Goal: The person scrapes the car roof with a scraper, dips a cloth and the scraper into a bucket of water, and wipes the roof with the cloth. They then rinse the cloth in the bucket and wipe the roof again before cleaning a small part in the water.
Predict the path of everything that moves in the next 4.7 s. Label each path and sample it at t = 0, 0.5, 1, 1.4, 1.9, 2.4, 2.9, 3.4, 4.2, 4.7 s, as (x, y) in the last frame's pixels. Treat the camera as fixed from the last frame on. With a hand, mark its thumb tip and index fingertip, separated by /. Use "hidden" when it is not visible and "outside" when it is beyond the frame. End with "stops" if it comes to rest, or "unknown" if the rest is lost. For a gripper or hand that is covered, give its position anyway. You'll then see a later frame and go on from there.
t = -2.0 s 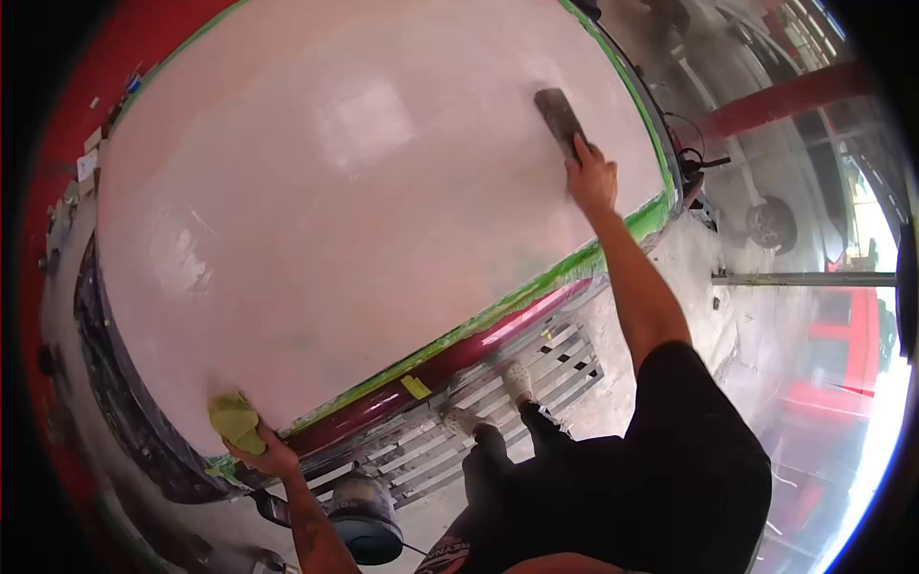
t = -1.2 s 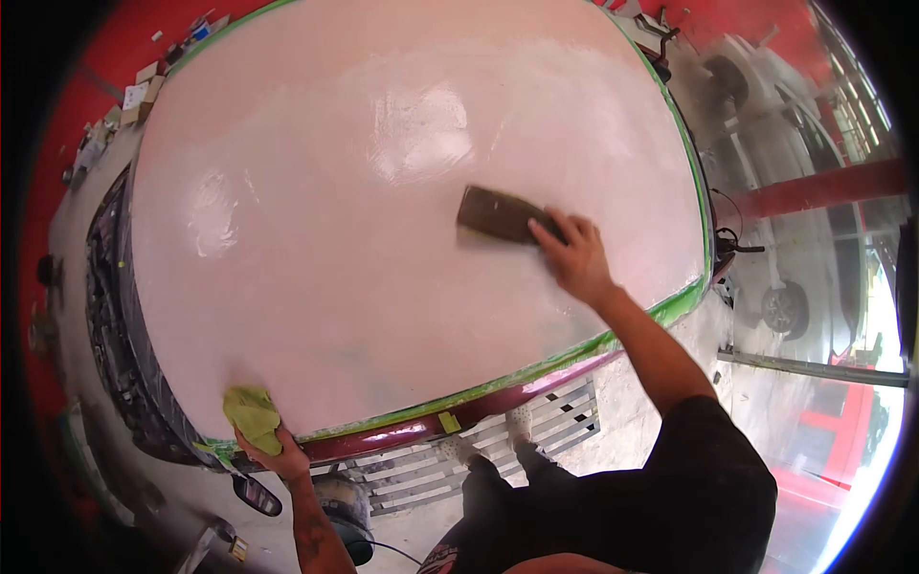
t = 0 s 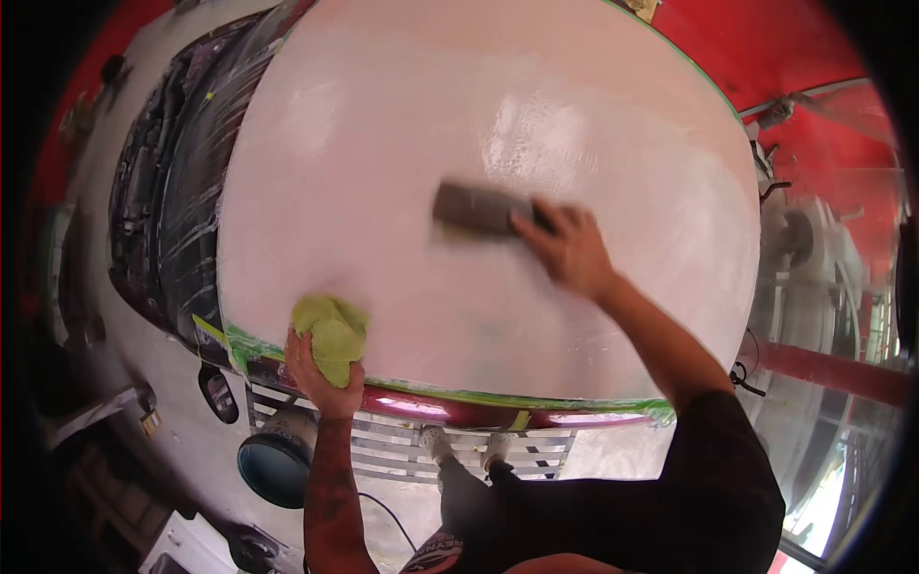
green cloth: (332, 336) (334, 334) (261, 421) outside outside outside outside (299, 538) (281, 509) (272, 491)
dark rectangular scraper block: (488, 211) (429, 254) (713, 433) (638, 518) (638, 480) (606, 483) (391, 515) (298, 485) (280, 460) hidden
left hand: (353, 361)/(306, 334) (349, 358)/(306, 334) (257, 441)/(227, 408) outside outside outside outside (298, 548)/(300, 542) (305, 463)/(304, 460) (269, 505)/(271, 500)
right hand: (541, 246)/(517, 218) (485, 300)/(456, 272) (700, 480)/(709, 462) (645, 520)/(636, 518) (641, 487)/(638, 481) (607, 497)/(604, 488) (393, 525)/(391, 509) (297, 489)/(293, 474) (290, 460)/(274, 455) (270, 486)/(264, 477)

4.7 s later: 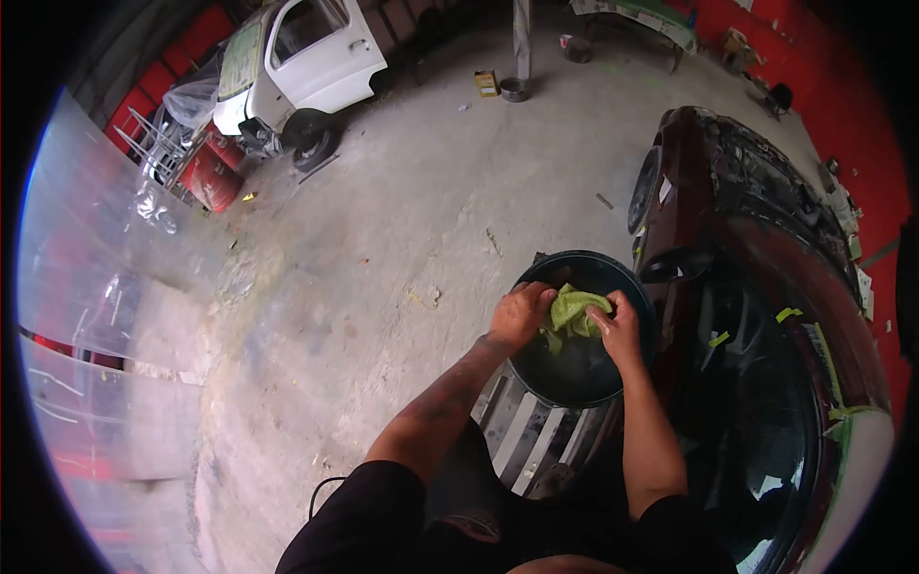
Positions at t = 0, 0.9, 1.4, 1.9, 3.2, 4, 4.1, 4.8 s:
green cloth: (573, 313) (611, 305) (585, 325) (595, 308) (859, 445) hidden hidden hidden
left hand: (553, 295)/(546, 294) (571, 360)/(576, 323) (547, 309)/(554, 282) (571, 301)/(569, 284) (488, 412)/(499, 381) (817, 537)/(822, 501) (818, 538)/(824, 502) unknown
right hand: (585, 315)/(598, 308) (667, 298)/(657, 279) (620, 325)/(618, 312) (631, 318)/(641, 305) (853, 420)/(862, 420) unknown

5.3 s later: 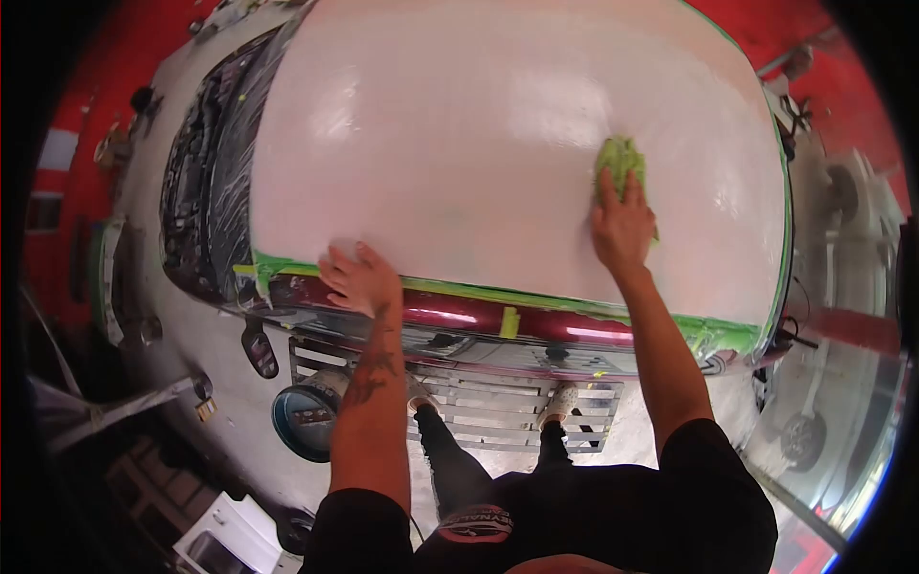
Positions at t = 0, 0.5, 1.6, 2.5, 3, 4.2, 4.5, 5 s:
green cloth: (622, 175) (273, 194) (764, 231) (599, 57) (276, 116) (743, 133) (771, 201) (760, 296)
left hand: (360, 246)/(330, 250) (373, 257)/(336, 258) (344, 244)/(314, 247) (363, 249)/(327, 247) (377, 248)/(335, 247) (336, 250)/(310, 243) (350, 241)/(319, 237) (346, 245)/(315, 243)
right hand: (601, 208)/(608, 171) (263, 225)/(258, 207) (768, 234)/(773, 225) (578, 75)/(584, 51) (263, 145)/(260, 133) (751, 127)/(747, 128) (778, 198)/(778, 198) (761, 284)/(769, 292)

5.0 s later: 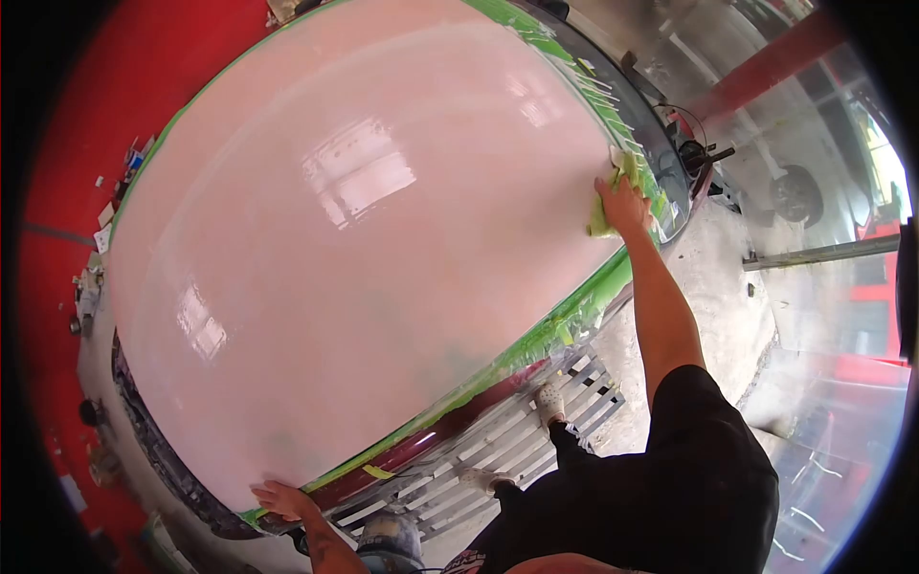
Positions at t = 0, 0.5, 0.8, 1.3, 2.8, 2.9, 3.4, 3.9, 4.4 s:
green cloth: (615, 198) (640, 193) (590, 176) (419, 112) (277, 432) (327, 388) (601, 191) (648, 240) (531, 461)
left hand: (265, 483)/(252, 492) (264, 484)/(251, 492) (267, 483)/(253, 492) (272, 481)/(253, 491) outside/(397, 570) outside outside outside outside
right hand: (603, 191)/(623, 181) (656, 181)/(643, 162) (582, 178)/(596, 146) (382, 124)/(391, 95) (306, 456)/(280, 441) (358, 416)/(330, 395) (596, 228)/(601, 198) (668, 224)/(652, 211) (535, 441)/(508, 439)

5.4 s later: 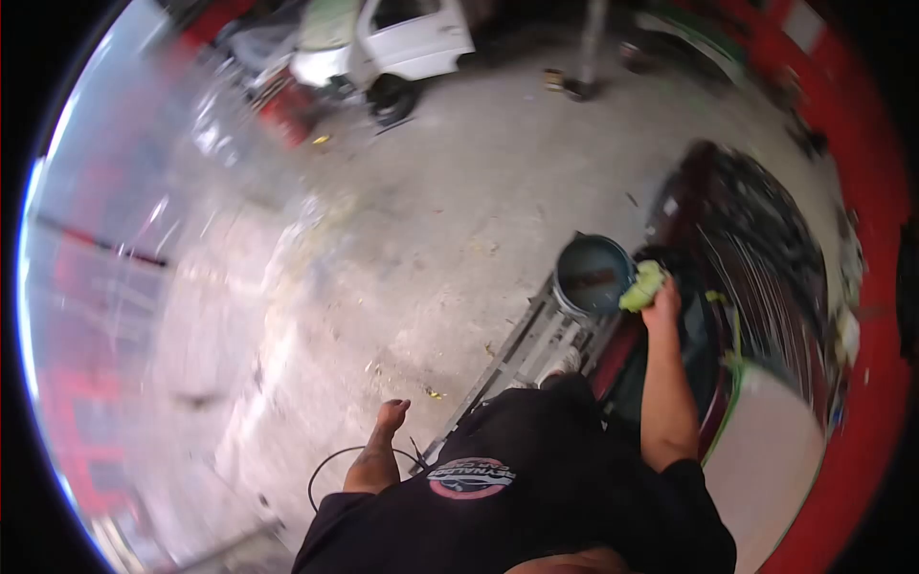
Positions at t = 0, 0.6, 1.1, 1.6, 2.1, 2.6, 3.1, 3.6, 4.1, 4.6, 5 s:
green cloth: (643, 287) (590, 275) (590, 279) (591, 285) (594, 264) (586, 279) (601, 274) (587, 280) (585, 290) (622, 254) (608, 257)
left hand: (407, 404)/(402, 406) (538, 289)/(535, 279) (579, 295)/(579, 285) (582, 290)/(582, 267) (576, 268)/(579, 247) (575, 281)/(582, 267) (573, 287)/(581, 273) (575, 283)/(573, 278) (574, 291)/(579, 269) (595, 272)/(595, 263) (607, 248)/(610, 236)
right hand: (664, 273)/(654, 266) (601, 260)/(603, 258) (582, 286)/(581, 276) (591, 283)/(593, 278) (615, 258)/(613, 253) (596, 303)/(596, 298) (619, 260)/(616, 258) (600, 283)/(600, 275) (597, 292)/(595, 289) (650, 244)/(645, 241) (590, 280)/(597, 268)

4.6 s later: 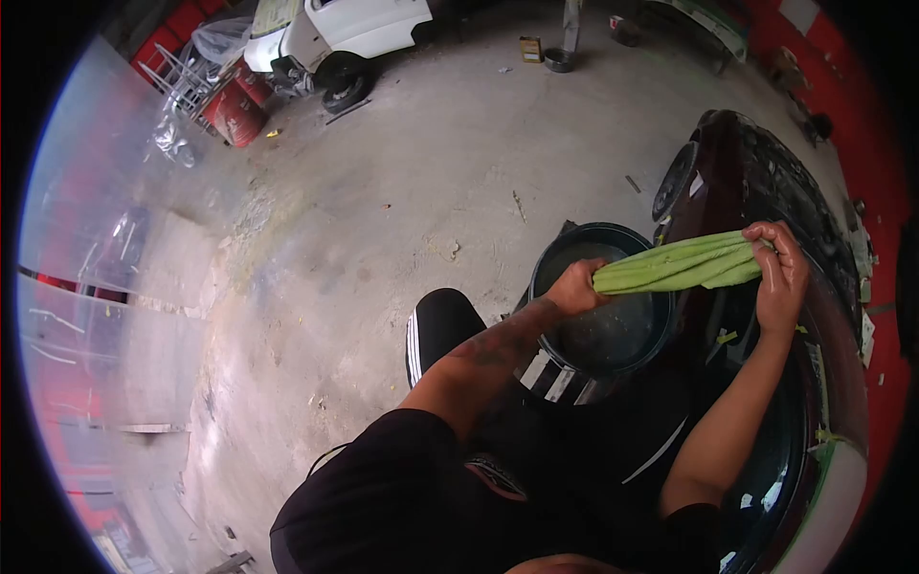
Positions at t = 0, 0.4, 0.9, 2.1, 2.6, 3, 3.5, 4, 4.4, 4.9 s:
green cloth: (678, 264) (638, 267) (618, 303) (617, 300) (603, 322) (588, 308) (577, 299) (579, 306) (580, 300) (595, 290)
left hand: (612, 298)/(611, 279) (639, 251)/(643, 225) (610, 317)/(618, 276) (597, 308)/(611, 265) (593, 300)/(601, 294) (581, 299)/(584, 292) (572, 302)/(571, 290) (574, 310)/(574, 295) (576, 305)/(574, 292) (580, 301)/(576, 281)
right hand: (758, 245)/(749, 237) (602, 312)/(612, 286) (645, 300)/(616, 287) (607, 318)/(611, 312) (580, 324)/(583, 325) (579, 325)/(590, 303) (589, 298)/(590, 288) (589, 311)/(589, 295) (591, 308)/(590, 291) (623, 306)/(645, 285)

